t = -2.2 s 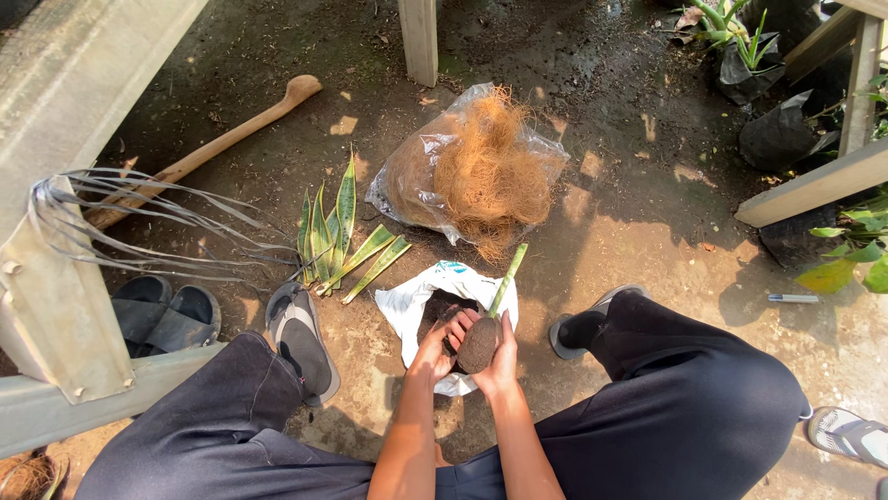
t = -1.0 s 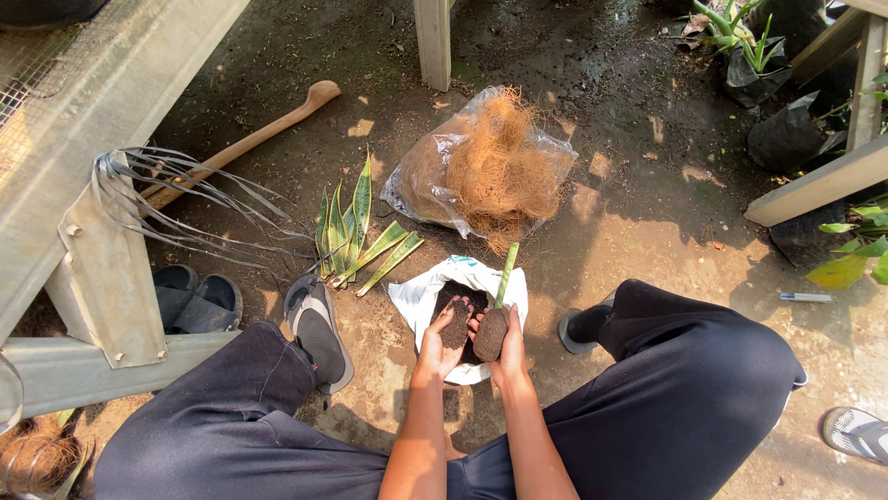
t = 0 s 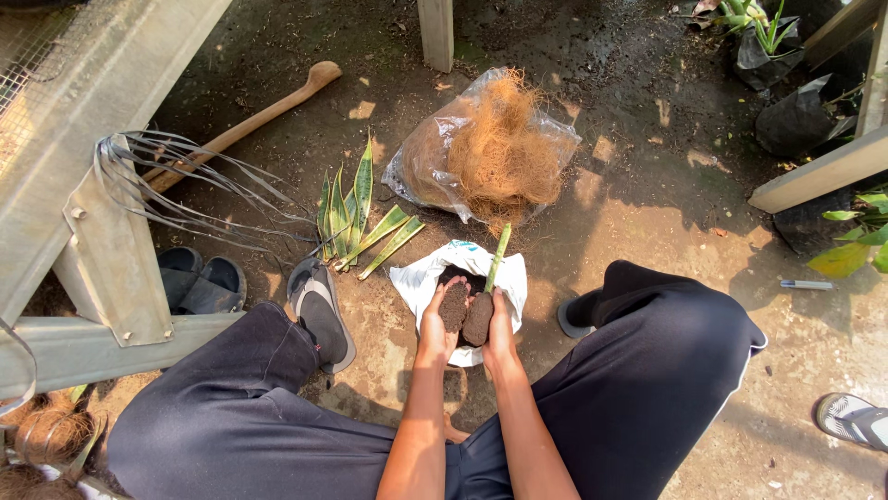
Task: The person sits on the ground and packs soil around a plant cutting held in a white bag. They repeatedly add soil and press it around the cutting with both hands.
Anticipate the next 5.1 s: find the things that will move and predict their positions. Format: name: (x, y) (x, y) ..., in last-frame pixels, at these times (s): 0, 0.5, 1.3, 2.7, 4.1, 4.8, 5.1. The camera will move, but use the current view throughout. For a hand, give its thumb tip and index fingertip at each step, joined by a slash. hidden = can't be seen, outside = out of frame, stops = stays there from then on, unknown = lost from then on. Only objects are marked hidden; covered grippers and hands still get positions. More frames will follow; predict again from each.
left hand: (439, 275)/(464, 263) (442, 278)/(467, 270) (450, 284)/(471, 273) (461, 287)/(472, 285) (457, 277)/(480, 295) (445, 270)/(482, 283) (464, 276)/(489, 292)
right hand: (499, 285)/(479, 282) (490, 285)/(470, 284) (491, 285)/(467, 288) (475, 289)/(466, 291) (469, 298)/(457, 296) (491, 281)/(477, 271) (496, 285)/(487, 275)

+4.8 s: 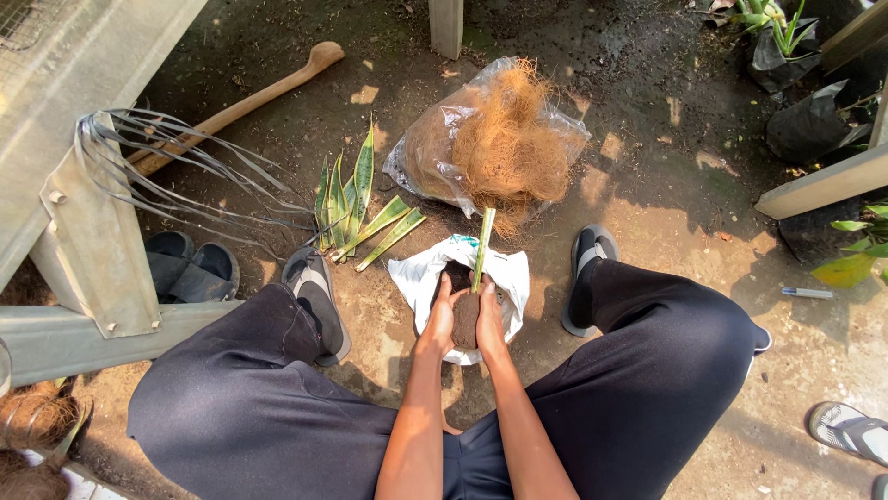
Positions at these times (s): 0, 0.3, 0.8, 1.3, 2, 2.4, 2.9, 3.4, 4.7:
left hand: (445, 265)/(482, 279) (464, 272)/(488, 288) (469, 276)/(487, 277) (473, 281)/(491, 285) (455, 271)/(485, 281) stops
right hand: (492, 278)/(477, 266) (496, 282)/(487, 271) (488, 281)/(468, 288) (490, 284)/(468, 288) (494, 280)/(472, 278) (489, 280)/(481, 272) (477, 285)/(463, 283) (473, 286)/(460, 283) (474, 277)/(457, 283)

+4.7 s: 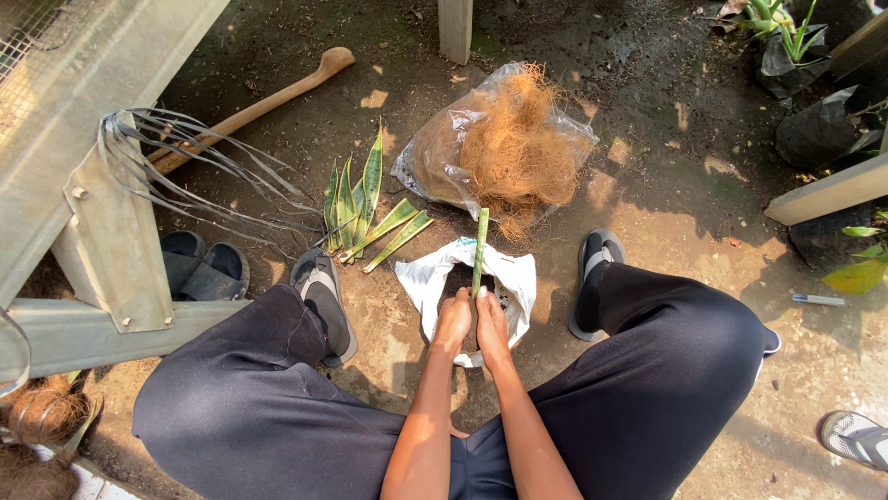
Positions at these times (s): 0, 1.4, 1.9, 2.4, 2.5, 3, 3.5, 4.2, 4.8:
left hand: (465, 278)/(480, 284) (454, 271)/(488, 287) (459, 271)/(481, 292) (444, 270)/(469, 272) (456, 274)/(475, 281) (459, 278)/(477, 290) (451, 277)/(476, 286) (457, 272)/(477, 286) (454, 269)/(479, 272)
right hand: (481, 280)/(463, 286) (503, 278)/(467, 279) (499, 279)/(464, 279) (493, 288)/(468, 292) (490, 283)/(465, 287) (483, 289)/(464, 293) (488, 286)/(469, 291) (481, 288)/(460, 289) (493, 286)/(468, 290)

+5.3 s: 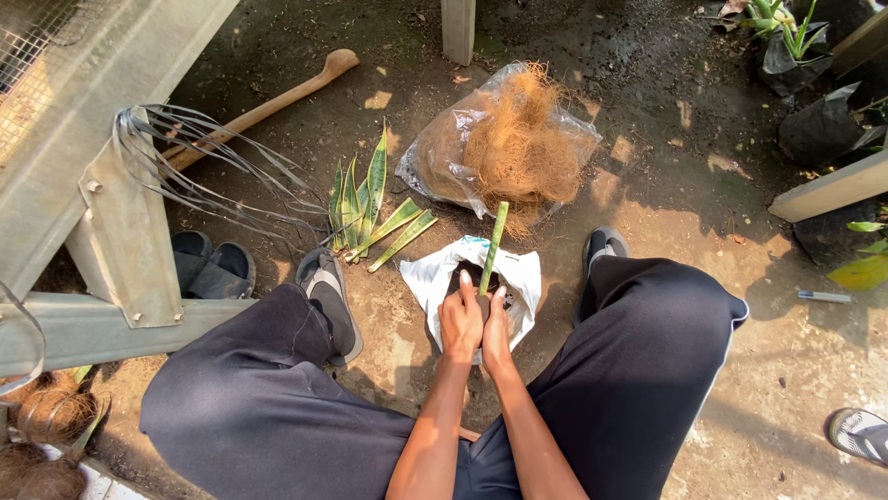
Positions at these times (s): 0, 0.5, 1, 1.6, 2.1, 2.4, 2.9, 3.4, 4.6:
left hand: (465, 273)/(481, 292) (480, 276)/(486, 280) (513, 319)/(487, 282) (465, 275)/(485, 280) (458, 271)/(486, 285) (459, 274)/(488, 275) (478, 287)/(492, 290) (475, 285)/(488, 287) (486, 274)/(498, 282)
right hand: (504, 284)/(467, 292) (517, 281)/(481, 283) (525, 286)/(487, 291) (518, 282)/(483, 284) (502, 282)/(478, 279) (481, 301)/(481, 279) (483, 303)/(470, 296) (482, 301)/(467, 297) (495, 295)/(491, 278)

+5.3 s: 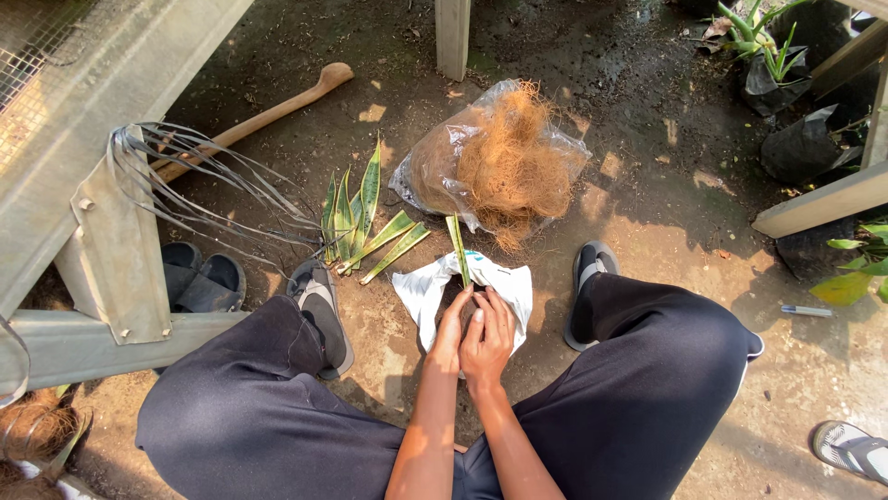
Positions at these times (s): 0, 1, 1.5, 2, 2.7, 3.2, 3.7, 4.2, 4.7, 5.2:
left hand: (468, 282)/(485, 285) (465, 275)/(488, 283) (470, 284)/(485, 286) (473, 286)/(486, 288) (476, 288)/(487, 288) (481, 288)/(489, 291) (476, 281)/(487, 285) (476, 283)/(484, 292) (447, 277)/(467, 288) (448, 274)/(476, 297)
right hand: (482, 310)/(479, 295) (485, 309)/(481, 295) (470, 316)/(476, 297) (475, 310)/(478, 295) (476, 309)/(472, 299) (479, 307)/(473, 297) (477, 306)/(472, 295) (476, 304)/(475, 289) (503, 288)/(481, 284) (489, 291)/(468, 291)

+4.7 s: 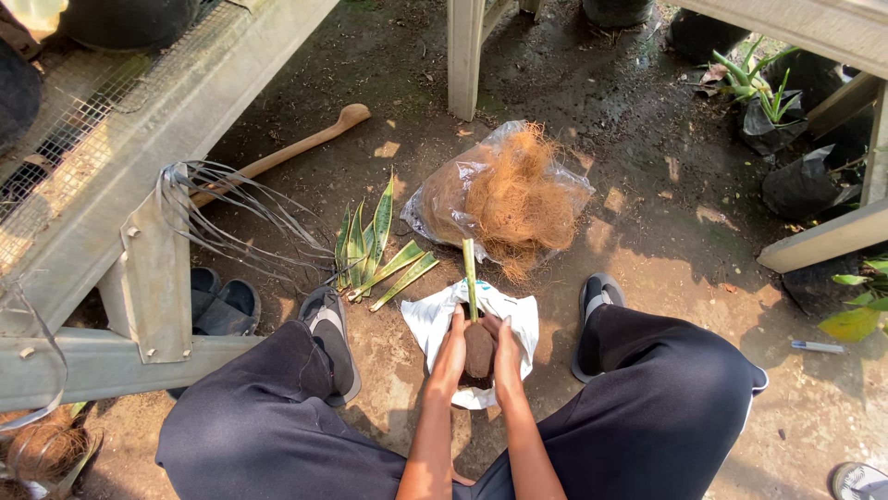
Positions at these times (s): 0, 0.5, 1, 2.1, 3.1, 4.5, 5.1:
left hand: (455, 305)/(474, 318) (455, 303)/(483, 326) (471, 307)/(481, 326) (441, 300)/(477, 313) (477, 310)/(485, 330) (467, 306)/(476, 317) (494, 332)/(492, 338)
right hand: (510, 318)/(488, 313) (496, 320)/(475, 321) (487, 329)/(476, 329) (488, 325)/(470, 331) (486, 330)/(467, 331) (500, 330)/(470, 332) (504, 328)/(517, 314)

